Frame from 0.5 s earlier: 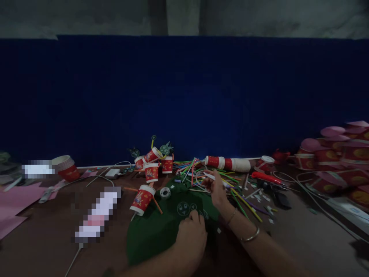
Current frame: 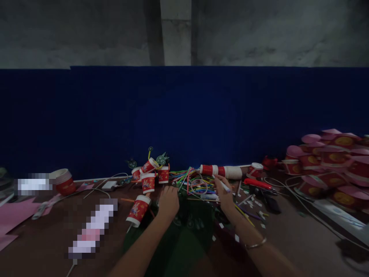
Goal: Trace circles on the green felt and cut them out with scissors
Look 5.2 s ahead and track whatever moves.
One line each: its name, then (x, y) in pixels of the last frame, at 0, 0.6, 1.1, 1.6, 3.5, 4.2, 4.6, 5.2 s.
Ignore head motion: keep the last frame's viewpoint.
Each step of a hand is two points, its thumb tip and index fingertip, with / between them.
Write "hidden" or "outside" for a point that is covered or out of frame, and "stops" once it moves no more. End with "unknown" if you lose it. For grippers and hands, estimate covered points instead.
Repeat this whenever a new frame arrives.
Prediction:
white marker pen: (224, 185) (202, 199) (203, 198) (197, 201) (169, 190) (169, 190) (169, 190) hidden
green felt piece with drawn circles: (190, 215) (190, 215) (190, 215) (190, 215) (193, 218) (189, 206) (184, 182) (169, 185)
dark-handled scissors: hidden hidden hidden hidden (225, 202) (209, 191) (207, 185) (198, 197)
left hand: (176, 196)/(179, 193) (179, 197)/(181, 195) (181, 201)/(185, 198) (187, 205)/(190, 204) (190, 228)/(188, 213) (188, 202)/(185, 198) (182, 192)/(181, 189) (166, 187)/(164, 190)
right hand: (216, 178)/(214, 177) (199, 193)/(200, 201) (201, 192)/(201, 200) (200, 195)/(198, 208) (234, 207)/(223, 202) (205, 194)/(205, 186) (201, 182)/(205, 179) (191, 196)/(189, 197)

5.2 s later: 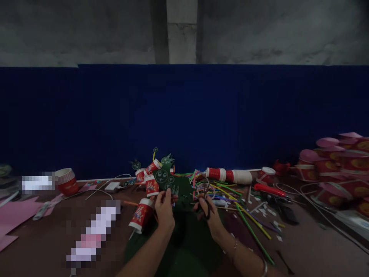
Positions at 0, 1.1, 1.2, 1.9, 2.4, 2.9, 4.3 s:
green felt piece with drawn circles: (174, 189) (182, 186) (182, 186) (181, 187) (182, 189) (181, 189) (186, 190)
dark-handled scissors: (206, 202) (195, 209) (195, 209) (196, 211) (196, 210) (196, 208) (198, 207)
left hand: (171, 190)/(169, 193) (184, 194)/(181, 197) (184, 194)/(181, 197) (184, 193)/(181, 197) (182, 193)/(178, 196) (176, 191)/(174, 196) (185, 194)/(181, 200)
right hand: (198, 201)/(196, 202) (187, 212)/(189, 213) (187, 212)/(190, 214) (187, 210)/(190, 213) (188, 210)/(190, 213) (187, 215)/(190, 217) (190, 210)/(191, 216)

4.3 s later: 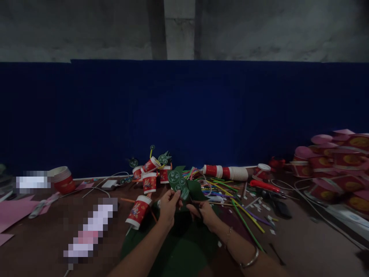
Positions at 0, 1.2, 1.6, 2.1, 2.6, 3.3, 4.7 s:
green felt piece with drawn circles: (183, 187) (180, 185) (175, 187) stops
left hand: (181, 190)/(178, 197) (185, 193)/(183, 199) (185, 194)/(184, 198) (184, 193)/(183, 196) (185, 193)/(184, 196) (185, 193)/(184, 196) (184, 192)/(184, 192)
right hand: (186, 206)/(187, 212) (190, 199)/(192, 204) (191, 198)/(192, 201) (185, 206)/(187, 209) stops

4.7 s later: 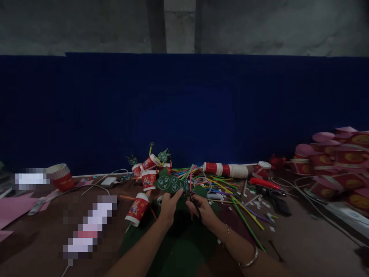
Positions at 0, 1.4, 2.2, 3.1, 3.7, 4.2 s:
green felt piece with drawn circles: (173, 184) (174, 182) (176, 181) (181, 177) (189, 179) (192, 183)
left hand: (183, 189)/(183, 190) (181, 189)/(180, 189) (182, 190)/(181, 189) (175, 185)/(175, 187) (178, 187)/(178, 190) (180, 189)/(179, 193)

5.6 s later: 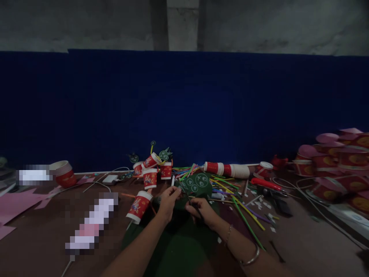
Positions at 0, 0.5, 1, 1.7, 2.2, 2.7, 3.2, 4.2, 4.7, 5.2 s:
left hand: (182, 189)/(180, 194) (182, 189)/(180, 194) (183, 190)/(180, 195) (183, 191)/(180, 195) (183, 191)/(178, 195) stops
right hand: (185, 207)/(186, 210) (185, 207)/(188, 211) (185, 207)/(188, 211) (185, 206)/(188, 211) (187, 207)/(189, 212) (188, 207)/(189, 211) (190, 208)/(190, 213) (191, 209)/(192, 215) (193, 206)/(191, 211) (194, 203)/(192, 208)

